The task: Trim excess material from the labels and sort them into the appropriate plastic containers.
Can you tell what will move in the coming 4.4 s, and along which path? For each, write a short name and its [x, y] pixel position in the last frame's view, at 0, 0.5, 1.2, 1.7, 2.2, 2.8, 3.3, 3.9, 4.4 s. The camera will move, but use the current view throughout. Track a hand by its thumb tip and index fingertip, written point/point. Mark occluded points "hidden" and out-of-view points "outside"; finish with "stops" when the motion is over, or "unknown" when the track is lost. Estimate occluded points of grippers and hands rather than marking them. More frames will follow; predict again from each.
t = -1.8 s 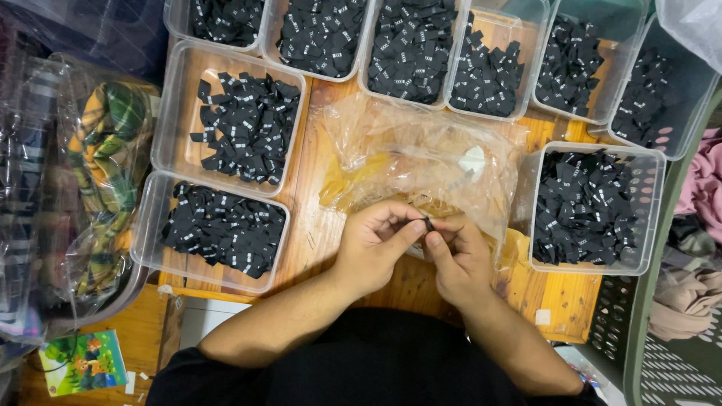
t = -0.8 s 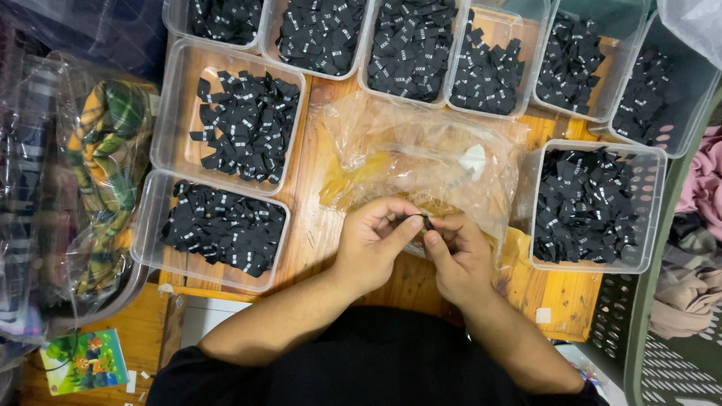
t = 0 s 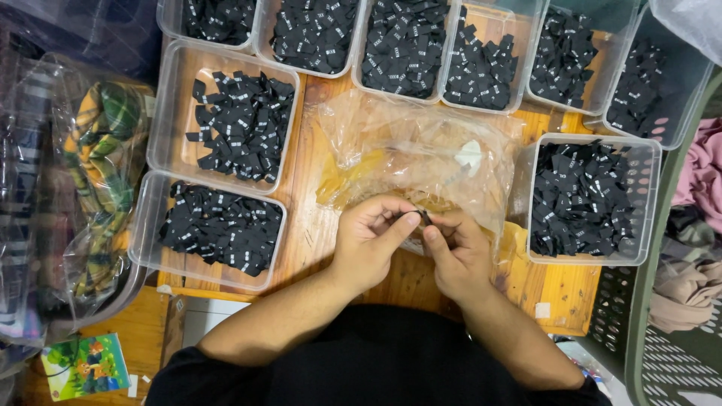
black thread snips: [429, 222] [428, 222] [430, 224] [428, 225] [432, 219] [428, 224] [431, 224] [450, 231] [453, 230]
small black fabric label: [420, 212] [420, 213] [421, 214] [419, 216] [419, 210] [415, 210] [414, 210] [408, 198] [400, 200]
left hand: [417, 215]/[417, 209] [417, 215]/[417, 208] [418, 216]/[419, 209] [420, 220]/[421, 213] [419, 214]/[418, 208] [415, 211]/[419, 208] [412, 215]/[415, 211] [396, 192]/[416, 189] [396, 210]/[407, 197]
right hand: [432, 226]/[428, 215] [429, 228]/[426, 216] [433, 227]/[427, 217] [428, 229]/[426, 217] [433, 225]/[428, 214] [429, 226]/[428, 215] [430, 230]/[428, 221] [436, 225]/[445, 206] [438, 214]/[443, 200]

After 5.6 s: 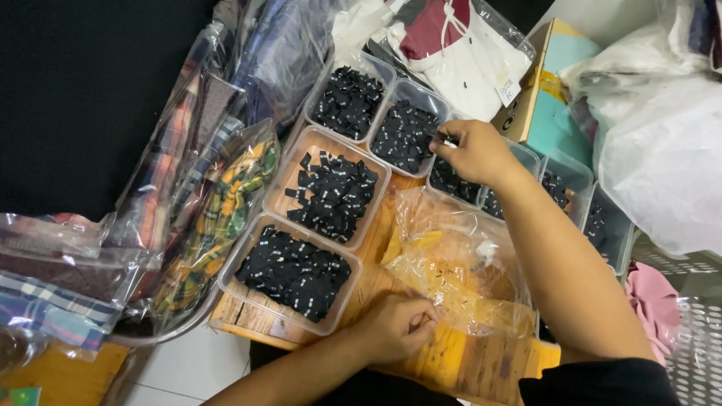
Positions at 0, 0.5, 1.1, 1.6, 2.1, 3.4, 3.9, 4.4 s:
black thread snips: [449, 140] [540, 161] [630, 294] [583, 283] [594, 297] [635, 318] [640, 327] [624, 331]
left hand: [431, 324]/[426, 339] [438, 324]/[435, 326] [439, 331]/[444, 326] [427, 324]/[433, 318] [431, 322]/[439, 316] [434, 328]/[440, 321] [447, 330]/[450, 331] [529, 357]/[536, 355]
right hand: [431, 146]/[432, 143] [523, 158]/[513, 144] [616, 277]/[617, 268] [577, 278]/[581, 272] [589, 291]/[585, 285] [613, 308]/[613, 308] [611, 311]/[613, 310] [600, 316]/[603, 311]

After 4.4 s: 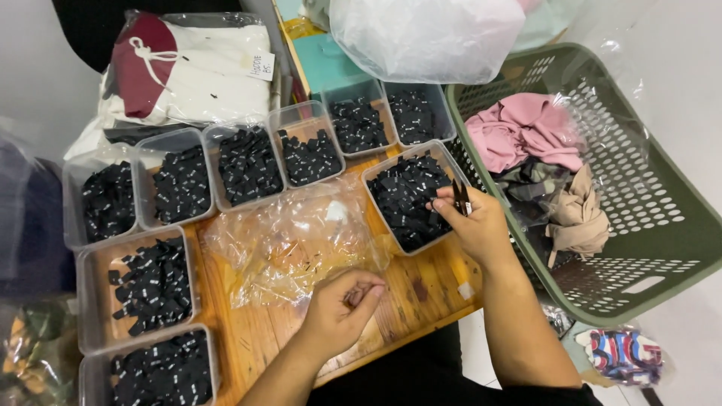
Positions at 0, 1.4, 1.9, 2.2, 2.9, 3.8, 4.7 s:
black thread snips: [461, 198] [369, 283] [368, 266] [369, 264] [346, 270] [356, 276] [350, 278]
small black fabric label: [431, 205] hidden [333, 268] [339, 271] [323, 265] [324, 267] [330, 273]
left hand: [382, 292]/[387, 285] [341, 283]/[341, 275] [321, 273]/[316, 268] [334, 278]/[327, 267] [323, 268]/[322, 258] [323, 271]/[323, 261] [327, 276]/[329, 269]
right hand: [437, 202]/[437, 196] [352, 294]/[356, 288] [348, 272]/[345, 263] [348, 268]/[346, 262] [349, 274]/[338, 249] [347, 280]/[347, 264] [346, 280]/[346, 270]

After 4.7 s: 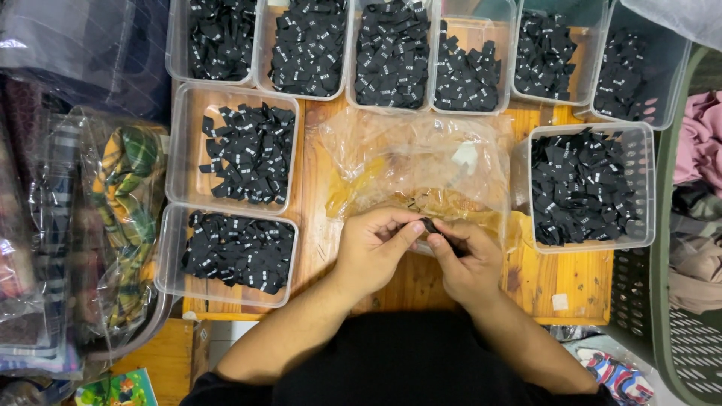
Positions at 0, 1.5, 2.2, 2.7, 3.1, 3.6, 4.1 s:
left hand: [421, 225]/[426, 217] [418, 223]/[423, 214] [419, 225]/[423, 219] [421, 225]/[425, 220] [422, 226]/[426, 220] [416, 213]/[424, 211] [410, 212]/[417, 201]

